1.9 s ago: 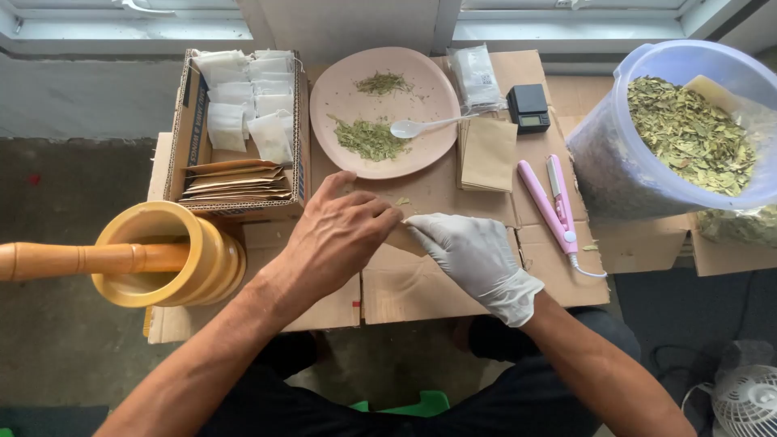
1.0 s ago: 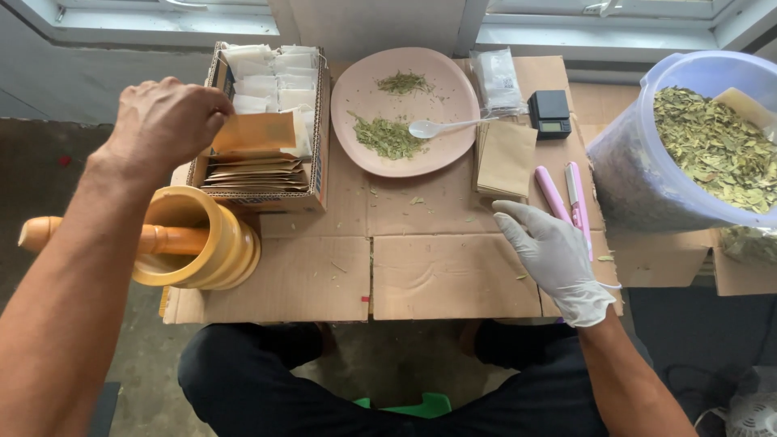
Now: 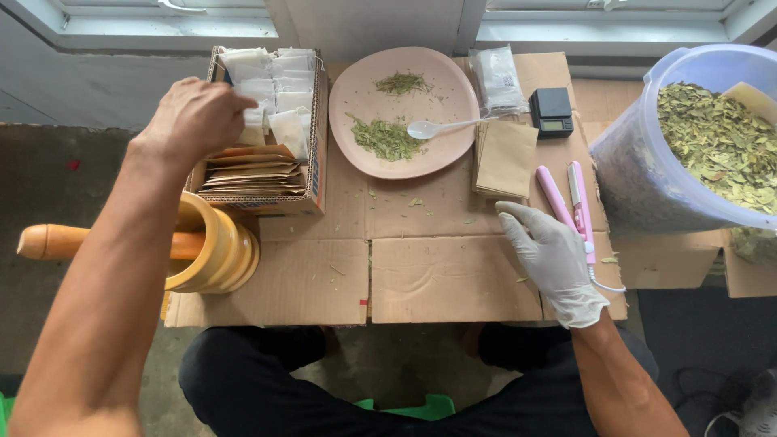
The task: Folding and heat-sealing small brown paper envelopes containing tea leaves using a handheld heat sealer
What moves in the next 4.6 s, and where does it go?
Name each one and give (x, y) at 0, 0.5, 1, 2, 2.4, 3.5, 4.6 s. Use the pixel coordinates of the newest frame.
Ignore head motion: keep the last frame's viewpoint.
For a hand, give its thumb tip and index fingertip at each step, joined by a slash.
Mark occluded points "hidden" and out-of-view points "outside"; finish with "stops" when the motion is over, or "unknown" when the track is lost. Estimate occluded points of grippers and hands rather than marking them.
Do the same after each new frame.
left hand: (224, 109)/(255, 106) (282, 116)/(285, 109) (290, 126)/(296, 115) (286, 111)/(292, 98) (272, 103)/(284, 74) (444, 194)/(454, 229) (417, 257)/(405, 240)
right hand: (506, 217)/(502, 203) (491, 229)/(483, 215) (485, 227)/(477, 213) (481, 234)/(473, 220) (480, 236)/(473, 222) (450, 229)/(454, 220) (475, 203)/(477, 199)

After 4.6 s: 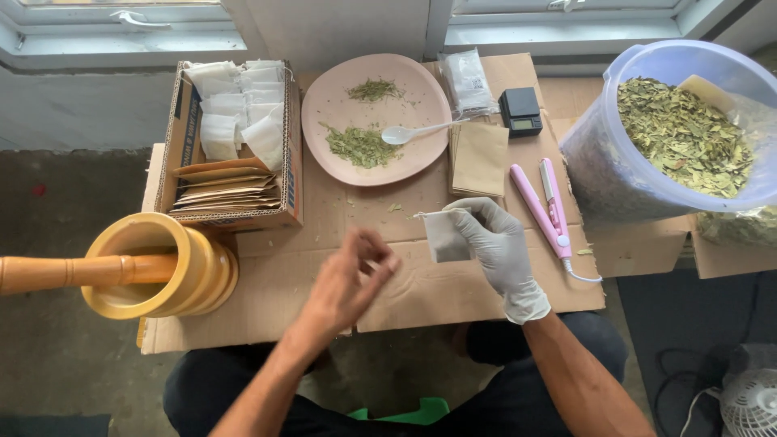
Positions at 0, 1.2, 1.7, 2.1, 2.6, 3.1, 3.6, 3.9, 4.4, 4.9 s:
white tea bag with string: (447, 235) (425, 244) (376, 235) (371, 239) (392, 252) (410, 273) stops
pink handheld heat sealer: (546, 210) (546, 210) (537, 194) (550, 186) (466, 244) (439, 255) stops
left hand: (398, 262)/(385, 246) (416, 258)/(379, 194) (367, 249)/(340, 181) (364, 253)/(333, 185) (386, 263)/(362, 195) (407, 275)/(399, 213) (405, 274)/(398, 213) (404, 272)/(395, 211) (402, 270)/(392, 208) (401, 271)/(390, 205)
right hand: (451, 205)/(454, 201) (432, 222)/(432, 213) (522, 208)/(568, 180) (537, 197)/(566, 178) (435, 267)/(436, 220) (424, 275)/(422, 246) stops

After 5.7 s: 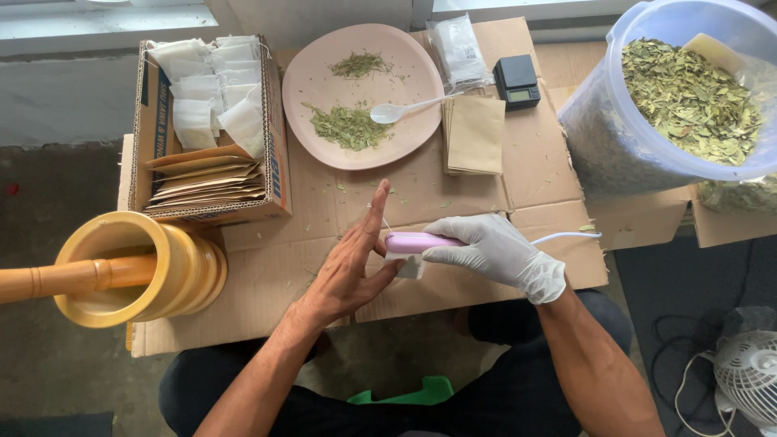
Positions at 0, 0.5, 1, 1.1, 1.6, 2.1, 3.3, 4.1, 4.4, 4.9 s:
right hand: (424, 259)/(422, 240) (425, 255)/(421, 235) (426, 255)/(422, 235) (426, 254)/(423, 236) (425, 257)/(422, 238) (425, 258)/(421, 239) (421, 250)/(422, 229) (421, 243)/(428, 223) stops

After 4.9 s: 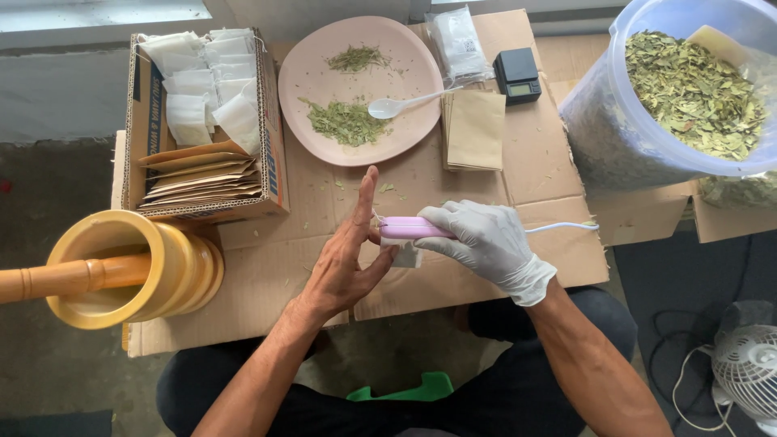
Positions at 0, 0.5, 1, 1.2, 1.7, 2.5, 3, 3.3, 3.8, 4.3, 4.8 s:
white tea bag with string: (404, 252) (406, 255) (398, 243) (394, 241) (382, 232) (380, 230) (377, 231) (380, 231) (381, 234) (386, 236) (395, 246)
pink handheld heat sealer: (429, 228) (432, 230) (529, 169) (562, 156) (545, 165) (532, 158) (548, 175) stops
tan paper envelope: (475, 129) (475, 129) (475, 129) (475, 129) (475, 129) (475, 129) (475, 129) (475, 129) (479, 126) (479, 114) (403, 202)
left hand: (393, 248)/(369, 180) (393, 249)/(369, 178) (388, 251)/(357, 180) (387, 246)/(349, 174) (372, 236)/(328, 161) (370, 237)/(327, 162) (366, 240)/(322, 165) (368, 240)/(327, 163) (373, 241)/(332, 165) (373, 245)/(333, 169) (382, 252)/(347, 173)
right hand: (421, 240)/(426, 219) (424, 245)/(425, 214) (513, 182)/(508, 129) (547, 168)/(574, 140) (525, 174)/(569, 138) (510, 152)/(540, 114) (479, 178)/(476, 141) (474, 167)/(471, 159) (475, 164)/(473, 161) (506, 122)/(504, 115) (411, 202)/(409, 164)

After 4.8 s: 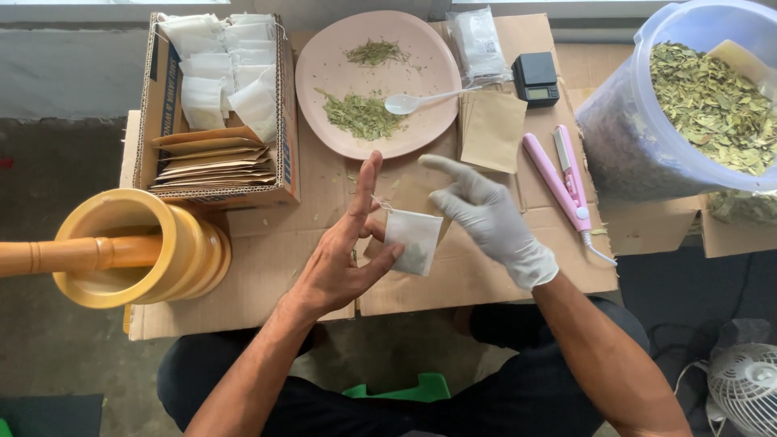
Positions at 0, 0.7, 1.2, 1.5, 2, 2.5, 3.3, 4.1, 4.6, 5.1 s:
white tea bag with string: (412, 242) (414, 247) (423, 225) (472, 174) (431, 222) (429, 221) (427, 218) hidden hidden hidden
tan paper envelope: (419, 198) (393, 251) (398, 249) (389, 242) (413, 214) (409, 186) (390, 207) (410, 212) (412, 197) (415, 217)
left hand: (396, 248)/(369, 164) (401, 255)/(387, 171) (400, 248)/(357, 156) (385, 232)/(326, 146) (416, 219)/(394, 112) (423, 241)/(423, 152) (390, 231)/(411, 163) (385, 235)/(429, 158) (391, 228)/(420, 143) (399, 236)/(435, 161)
right hand: (426, 199)/(426, 160) (419, 238)/(416, 213) (431, 207)/(429, 196) (463, 175)/(464, 142) (432, 215)/(421, 205) (417, 188)/(419, 181) (393, 194)/(409, 205) (390, 212)/(391, 200) (427, 199)/(434, 190) (424, 227)/(412, 213)

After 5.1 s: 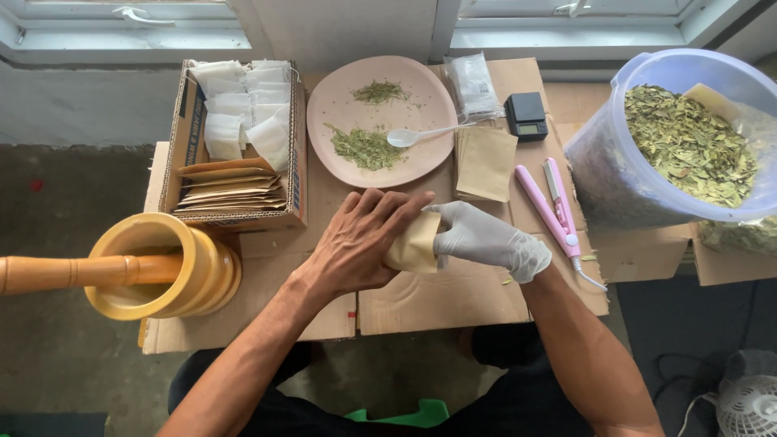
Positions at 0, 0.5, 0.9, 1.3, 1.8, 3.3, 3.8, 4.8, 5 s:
white tea bag with string: hidden hidden hidden hidden (454, 217) (431, 206) (426, 213) hidden hidden
tan paper envelope: (413, 243) (418, 250) (417, 247) (422, 248) (405, 239) (397, 231) (395, 230) (405, 238) (401, 232)
left hand: (397, 260)/(430, 193) (405, 273)/(429, 216) (423, 282)/(427, 211) (436, 279)/(428, 224) (429, 268)/(399, 215) (419, 253)/(386, 205) (417, 250)/(383, 202) (417, 251)/(405, 215) (417, 255)/(396, 200)
right hand: (422, 253)/(411, 239) (422, 252)/(409, 237) (430, 239)/(406, 214) (443, 234)/(421, 225) (451, 212)/(448, 191) (423, 219)/(426, 192) (418, 227)/(415, 217) (395, 263)/(388, 232) (413, 247)/(407, 213)

